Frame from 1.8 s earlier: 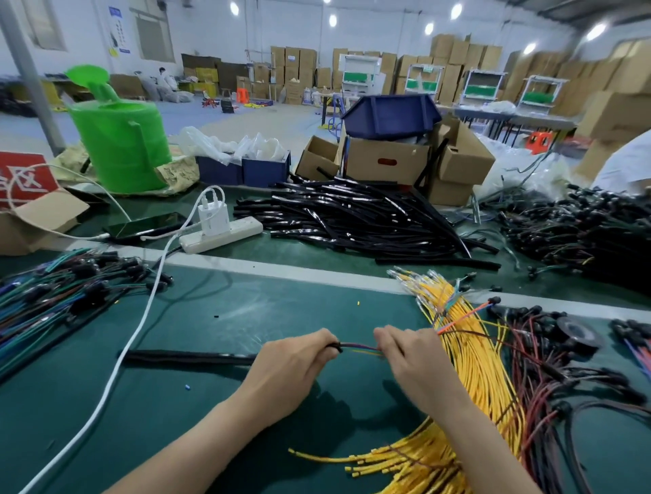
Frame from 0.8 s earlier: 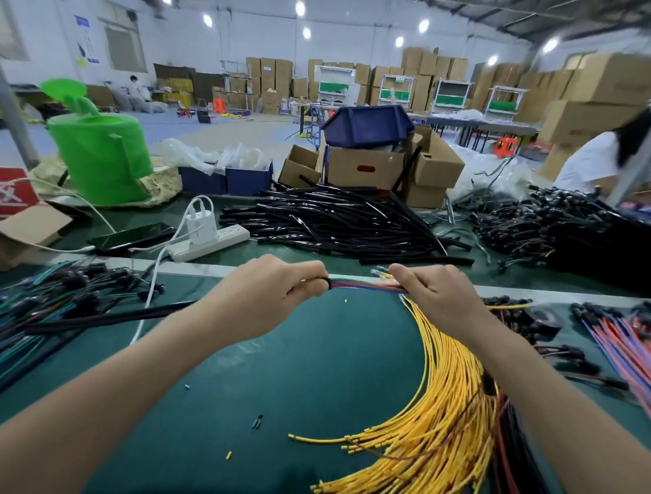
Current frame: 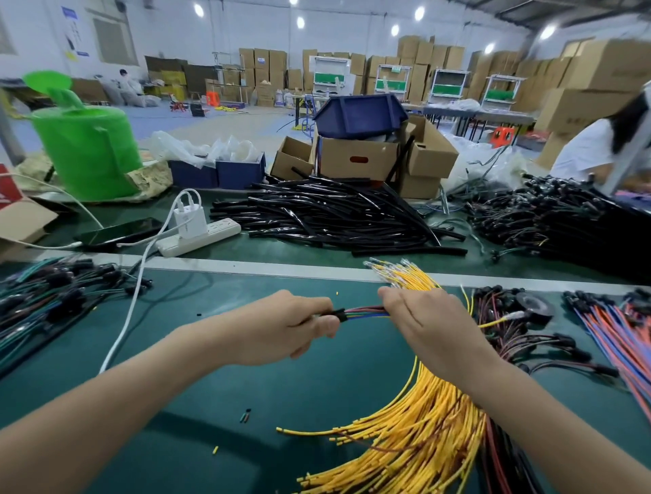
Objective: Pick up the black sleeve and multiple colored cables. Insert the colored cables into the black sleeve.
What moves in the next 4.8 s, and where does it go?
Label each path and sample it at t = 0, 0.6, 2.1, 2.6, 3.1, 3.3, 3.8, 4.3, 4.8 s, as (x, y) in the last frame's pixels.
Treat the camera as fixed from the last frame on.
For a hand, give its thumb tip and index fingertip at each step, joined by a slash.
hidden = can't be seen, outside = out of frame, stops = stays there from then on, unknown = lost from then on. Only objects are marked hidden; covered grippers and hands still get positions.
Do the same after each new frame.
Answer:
black sleeve: (334, 316) (162, 348) (192, 380) (289, 380) (356, 379) (330, 330) (277, 370) (270, 365) (274, 362)
bundle of colored cables: (374, 311) (375, 324) (379, 370) (365, 376) (356, 379) (327, 328) (275, 370) (269, 365) (272, 362)
blue and green cable: hidden hidden hidden hidden hidden hidden hidden (0, 318) (45, 196)
left hand: (337, 317)/(328, 336) (340, 325)/(310, 336) (379, 378)/(354, 372) unknown
right hand: (383, 286)/(401, 323) (383, 324)/(395, 324) (358, 375)/(383, 375) unknown

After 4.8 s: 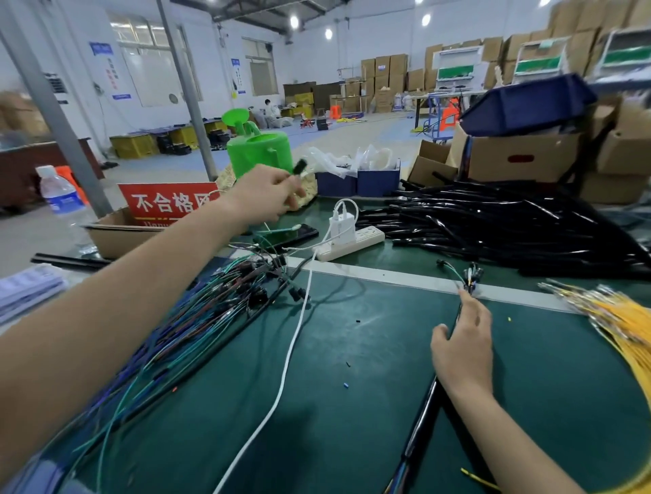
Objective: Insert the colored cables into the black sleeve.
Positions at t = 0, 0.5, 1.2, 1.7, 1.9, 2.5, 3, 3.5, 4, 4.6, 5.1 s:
black sleeve: (435, 385) (438, 383) (437, 382) (474, 353) stops
bundle of colored cables: (435, 385) (436, 383) (433, 381) (470, 275) stops
blue and green cable: (259, 209) (203, 338) (212, 210) (365, 333) (489, 356) (516, 357) (505, 356) (510, 361) (518, 362) stops
left hand: (301, 176)/(306, 194) (258, 271)/(248, 285) (232, 176)/(230, 179) (425, 308)/(434, 320) (495, 360)/(507, 379) (527, 361)/(559, 362) (522, 372)/(547, 375) (513, 373)/(556, 384) (532, 391)/(558, 390) (531, 390)/(563, 391) (532, 391)/(551, 392)
right hand: (446, 325)/(462, 285) (449, 326)/(465, 290) (450, 329)/(463, 296) (451, 286)/(450, 275) (529, 294)/(526, 297) (604, 311)/(628, 314) (631, 372)/(648, 396) (646, 386)/(647, 394) (632, 375)/(640, 382) (638, 381)/(646, 380) (627, 377)/(642, 384)

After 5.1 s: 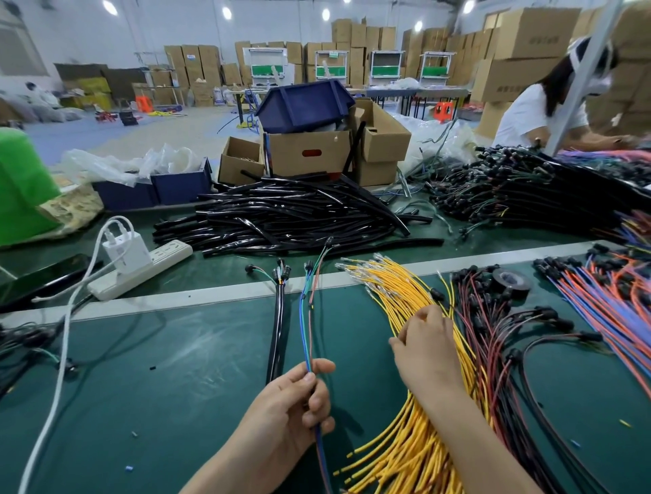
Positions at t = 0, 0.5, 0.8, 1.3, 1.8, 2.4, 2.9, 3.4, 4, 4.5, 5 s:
blue and green cable: (307, 356) (311, 354) (311, 356) (313, 357) (317, 353) (341, 352) (341, 354) (386, 312) (380, 301) (360, 310) (348, 305)
yellow cable: hidden hidden hidden (398, 339) (400, 321) (361, 319) (363, 323) (381, 319) (385, 299) (369, 307) (360, 304)
left hand: (320, 380)/(337, 371) (322, 382)/(341, 374) (322, 383)/(341, 375) (324, 381)/(343, 372) (328, 381)/(341, 381) (341, 393)/(361, 375) (334, 388)/(358, 396) (335, 398)/(353, 381) (343, 401)/(359, 412) (331, 400)/(351, 405) (328, 395)/(349, 393)
right hand: (391, 328)/(401, 329) (392, 323)/(397, 323) (392, 317)/(397, 310) (389, 324)/(384, 318) (438, 275)/(429, 276) (423, 273)/(398, 272) (338, 330)/(329, 353) (378, 305)/(366, 319) (351, 322)/(339, 349) (334, 337)/(313, 356) (460, 329)/(469, 328)

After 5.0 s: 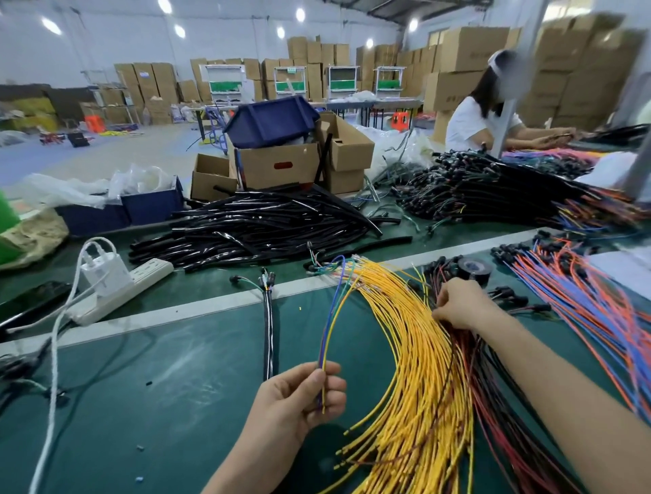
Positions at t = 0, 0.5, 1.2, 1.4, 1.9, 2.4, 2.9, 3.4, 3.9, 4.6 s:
blue and green cable: (336, 297) (335, 295) (359, 308) (355, 299) (360, 307) (359, 313) (366, 312) stops
yellow cable: (346, 295) (343, 295) (363, 308) (358, 301) (362, 309) (362, 317) (369, 317) stops
red and black cable: (470, 341) (471, 326) (340, 316) (345, 292) (365, 277) (374, 278) (378, 285) (378, 285) (372, 287) (372, 287)
orange and blue cable: hidden hidden hidden hidden hidden hidden hidden hidden (613, 306) (598, 353)
left hand: (325, 381)/(344, 376) (324, 371)/(337, 377) (328, 374)/(350, 371) (319, 368)/(344, 359) (322, 374)/(347, 365) (325, 389)/(339, 388) (329, 383)/(345, 387) stops
right hand: (433, 313)/(442, 312) (439, 271)/(453, 285) (353, 238)/(348, 241) (368, 231)/(364, 234) (401, 222)/(396, 224) (433, 248)/(431, 256) (538, 304)/(546, 303) (552, 301)/(558, 302) (579, 258)/(584, 252) (563, 254)/(560, 264)

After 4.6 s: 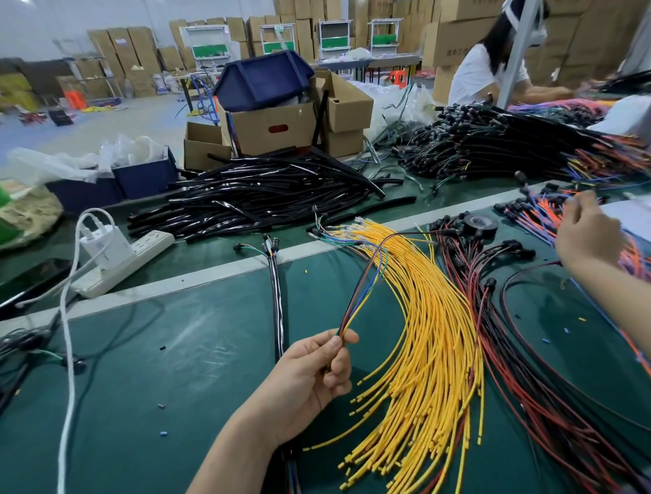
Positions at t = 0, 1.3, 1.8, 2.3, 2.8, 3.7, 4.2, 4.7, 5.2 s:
blue and green cable: (375, 270) (379, 262) (379, 259) (386, 263) (382, 269) (363, 262) (361, 253) stops
yellow cable: (377, 275) (381, 271) (381, 268) (389, 273) (381, 285) (385, 285) (388, 270) stops
red and black cable: (381, 242) (380, 233) (381, 232) (389, 235) (379, 245) (395, 254) (391, 246) stops
orange and blue cable: (605, 300) (572, 267) (495, 264) (360, 258) (381, 293) (385, 285) (395, 273) stops
left hand: (342, 340)/(359, 339) (347, 337)/(362, 339) (350, 338)/(358, 340) (362, 346)/(368, 350) (352, 346)/(368, 349) (309, 326)/(316, 339) (290, 312)/(302, 301) (309, 319)/(312, 308) (319, 312)/(318, 299)
right hand: (574, 203)/(570, 215) (535, 204)/(551, 212) unknown

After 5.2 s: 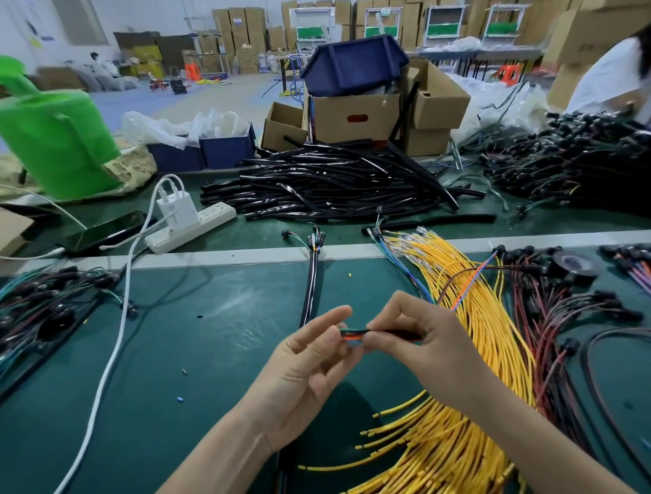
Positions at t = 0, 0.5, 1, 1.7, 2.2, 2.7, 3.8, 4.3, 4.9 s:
blue and green cable: (412, 277) (423, 280) (423, 275) (435, 267) (429, 268) (420, 271) (417, 279) stops
yellow cable: (442, 301) (450, 307) (452, 293) (457, 291) (457, 294) (455, 295) (448, 297) stops
red and black cable: (451, 278) (454, 281) (458, 273) (465, 256) (463, 260) (462, 271) (453, 277) stops
orange and blue cable: (451, 310) (453, 317) (462, 305) (457, 313) (460, 313) (463, 314) (460, 311) (461, 313) (457, 317)
black sleeve: hidden hidden hidden (330, 222) (283, 125) (184, 286) (253, 362) (254, 361) (258, 366)
left hand: (346, 334)/(350, 315) (337, 340)/(343, 330) (339, 289)/(341, 296) (284, 225)/(287, 217) (233, 102)/(213, 80) (293, 221)/(303, 198) (348, 338)/(356, 311) (352, 342)/(358, 310) (363, 355)/(370, 330)
right hand: (361, 338)/(371, 334) (356, 347)/(362, 339) (367, 327)/(367, 320) (371, 333)/(373, 328) (377, 333)/(379, 330) (374, 335)/(375, 333) (374, 331)/(368, 326) (375, 338)/(372, 339) (373, 347)/(371, 348)

